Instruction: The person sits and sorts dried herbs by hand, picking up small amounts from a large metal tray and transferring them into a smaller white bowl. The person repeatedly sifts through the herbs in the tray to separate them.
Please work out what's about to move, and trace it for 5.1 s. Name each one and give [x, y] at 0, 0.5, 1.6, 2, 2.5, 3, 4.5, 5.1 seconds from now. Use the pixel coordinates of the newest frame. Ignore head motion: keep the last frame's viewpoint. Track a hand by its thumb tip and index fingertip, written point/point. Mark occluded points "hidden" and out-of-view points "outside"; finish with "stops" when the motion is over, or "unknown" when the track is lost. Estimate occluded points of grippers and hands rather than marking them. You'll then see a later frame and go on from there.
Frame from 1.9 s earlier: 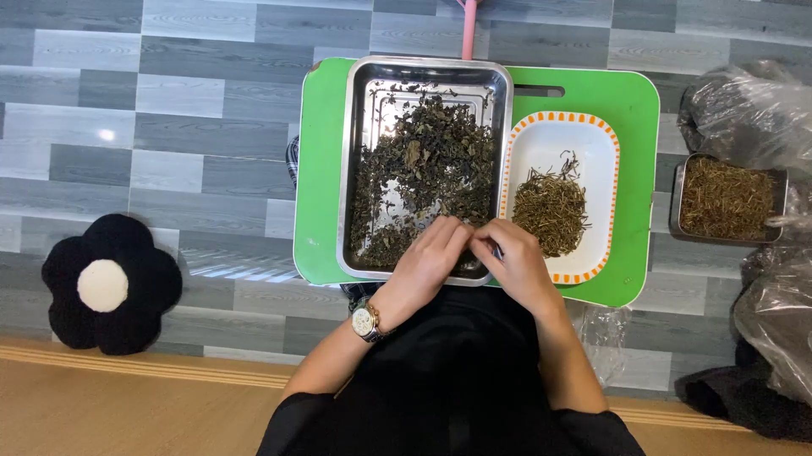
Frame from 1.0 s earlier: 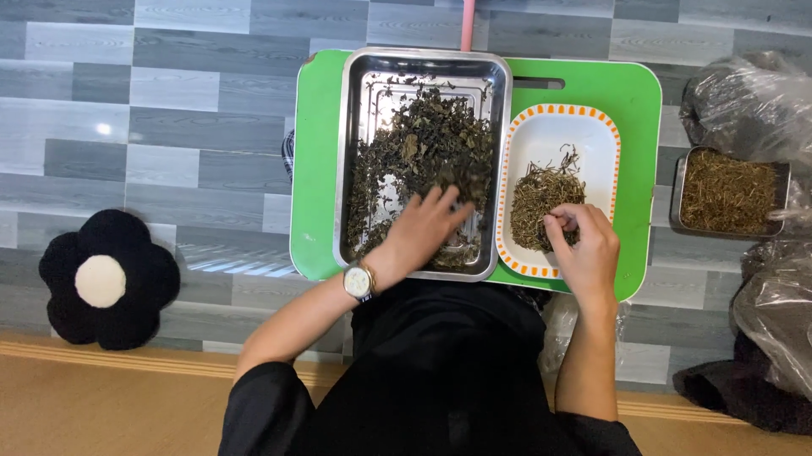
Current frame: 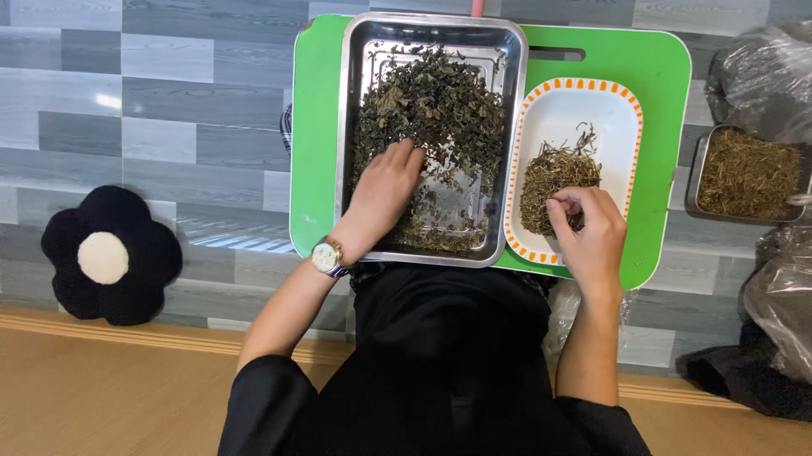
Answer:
left hand: [418, 177]/[417, 159] [421, 153]/[420, 158] [410, 159]/[422, 154] [430, 211]/[446, 205] [436, 205]/[447, 204] [432, 203]/[449, 205] [436, 212]/[434, 200] [418, 154]/[414, 150]
right hand: [551, 201]/[557, 200] [554, 199]/[558, 198] [545, 200]/[550, 199] [448, 203]/[452, 196] [450, 203]/[451, 200] [453, 203]/[453, 201] [469, 201]/[470, 204] [573, 201]/[573, 206]

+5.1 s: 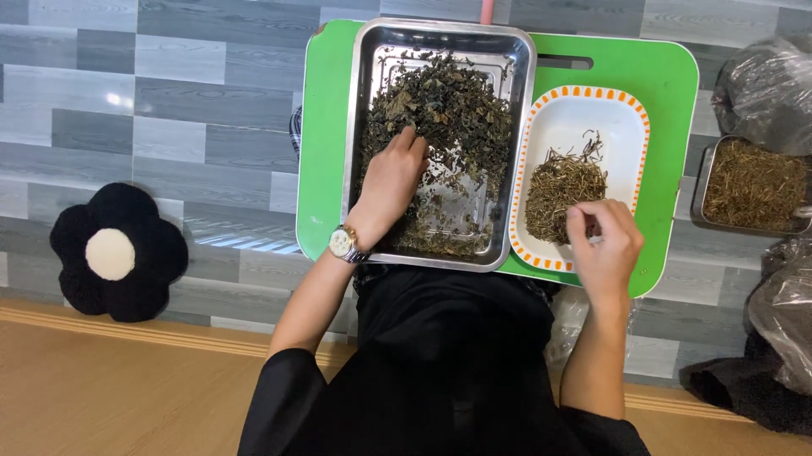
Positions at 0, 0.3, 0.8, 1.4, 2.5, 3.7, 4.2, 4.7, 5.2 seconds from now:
left hand: [423, 159]/[418, 155] [418, 156]/[423, 147] [416, 161]/[422, 148] [443, 213]/[446, 209] [410, 198]/[422, 195] [432, 154]/[430, 153] [414, 150]/[420, 150] [445, 163]/[439, 148] [434, 188]/[425, 170]
right hand: [575, 207]/[575, 213] [588, 210]/[592, 213] [572, 205]/[572, 207] [450, 206]/[448, 205] [498, 212]/[499, 209] [475, 169]/[478, 156] [481, 140]/[476, 129] [462, 140]/[467, 136] [466, 138]/[470, 145]

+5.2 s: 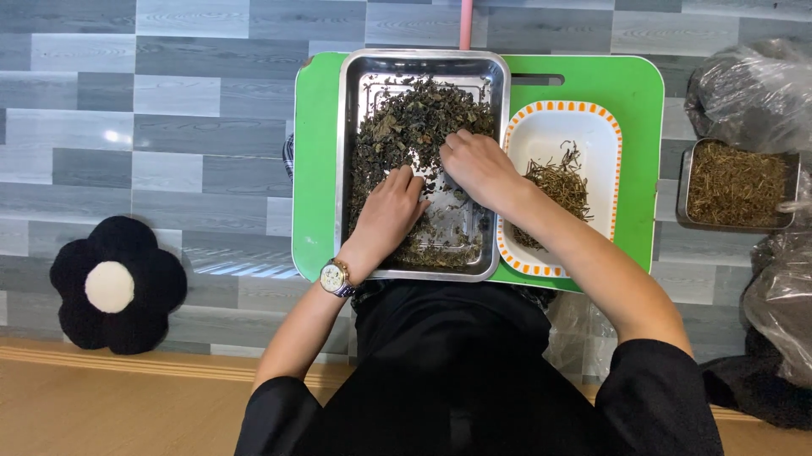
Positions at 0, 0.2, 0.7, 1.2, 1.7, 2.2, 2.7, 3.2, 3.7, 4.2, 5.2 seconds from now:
left hand: [426, 204]/[416, 187] [427, 205]/[416, 190] [426, 199]/[417, 191] [420, 211]/[412, 205] [420, 224]/[414, 222] [421, 224]/[414, 223] [421, 224]/[413, 222] [420, 225]/[413, 222] [422, 226]/[415, 224] [460, 200]/[455, 184] [462, 192]/[471, 185]
right hand: [454, 155]/[458, 161] [453, 157]/[456, 161] [471, 156]/[474, 152] [467, 154]/[465, 151] [459, 159]/[451, 156] [458, 159]/[453, 160] [460, 169]/[452, 165] [460, 161]/[453, 158] [497, 169]/[492, 161] [553, 203]/[559, 196] [556, 201]/[557, 197]

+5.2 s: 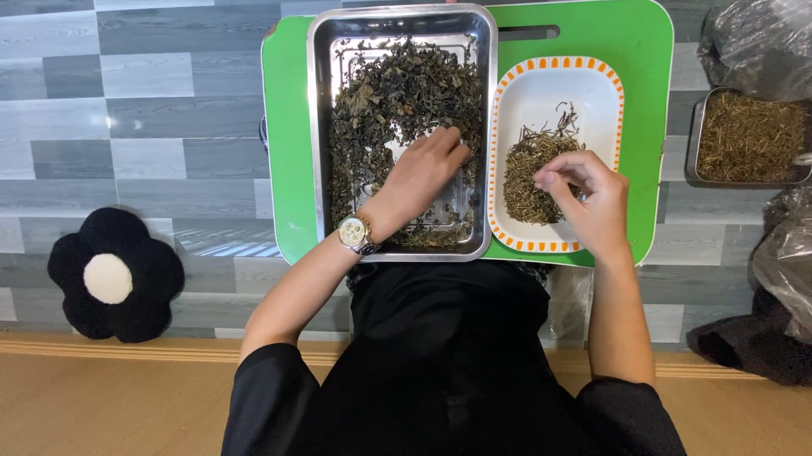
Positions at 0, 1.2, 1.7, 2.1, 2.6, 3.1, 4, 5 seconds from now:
pile of dark dried herb leaves: [401, 117] [395, 122] [395, 122] [395, 122] [395, 122] [400, 120] [394, 115] [419, 133]
left hand: [449, 164]/[457, 157] [453, 201]/[453, 196] [439, 206]/[440, 202] [436, 203]/[436, 203] [440, 208]/[426, 216] [477, 153]/[486, 105] [435, 185]/[414, 181] [455, 138]/[459, 137]
right hand: [547, 171]/[548, 167] [459, 199]/[455, 197] [448, 207]/[446, 206] [446, 206]/[449, 199] [448, 209]/[446, 207] [526, 192]/[525, 190] [541, 183]/[548, 185] [530, 195]/[537, 195]

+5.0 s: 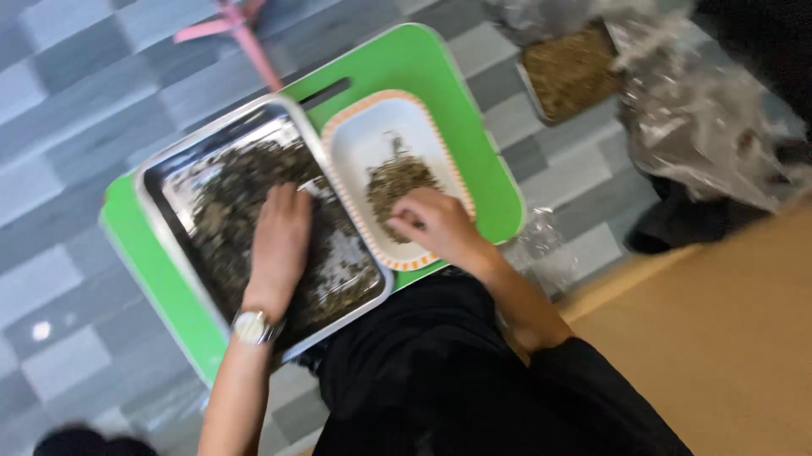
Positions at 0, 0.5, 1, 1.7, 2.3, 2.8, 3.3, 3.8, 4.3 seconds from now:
pile of dark dried herb leaves: [258, 225] [262, 227] [264, 225] [264, 225] [254, 230] [258, 227] [250, 226] [240, 232] [240, 232]
left hand: [302, 208]/[306, 205] [326, 254]/[321, 246] [342, 275]/[337, 258] [336, 281]/[330, 271] [283, 202]/[275, 196] [308, 176]/[308, 165] [297, 201]/[296, 202] [293, 295]/[295, 295] [285, 299]/[286, 300]
right hand: [392, 218]/[397, 215] [365, 253]/[371, 251] [358, 264]/[360, 262] [352, 272]/[353, 269] [412, 220]/[411, 210] [399, 219]/[397, 216] [387, 222]/[387, 220] [305, 284]/[304, 285] [319, 278]/[315, 278]

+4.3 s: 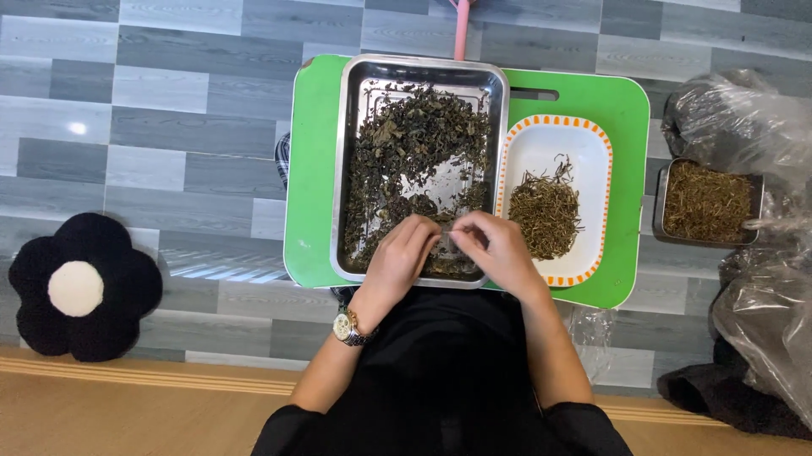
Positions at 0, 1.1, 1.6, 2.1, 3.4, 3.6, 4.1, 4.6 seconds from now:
left hand: [439, 232]/[438, 234] [452, 147]/[460, 144] [443, 114]/[445, 105] [461, 144]/[469, 135] [448, 228]/[455, 231] [452, 229]/[457, 234] [452, 219]/[459, 217] [511, 225]/[514, 224]
right hand: [457, 233]/[453, 230] [540, 230]/[551, 236] [546, 227]/[552, 228] [543, 227]/[550, 232] [454, 227]/[453, 230] [456, 229]/[456, 231] [489, 214]/[486, 215] [508, 225]/[507, 226]

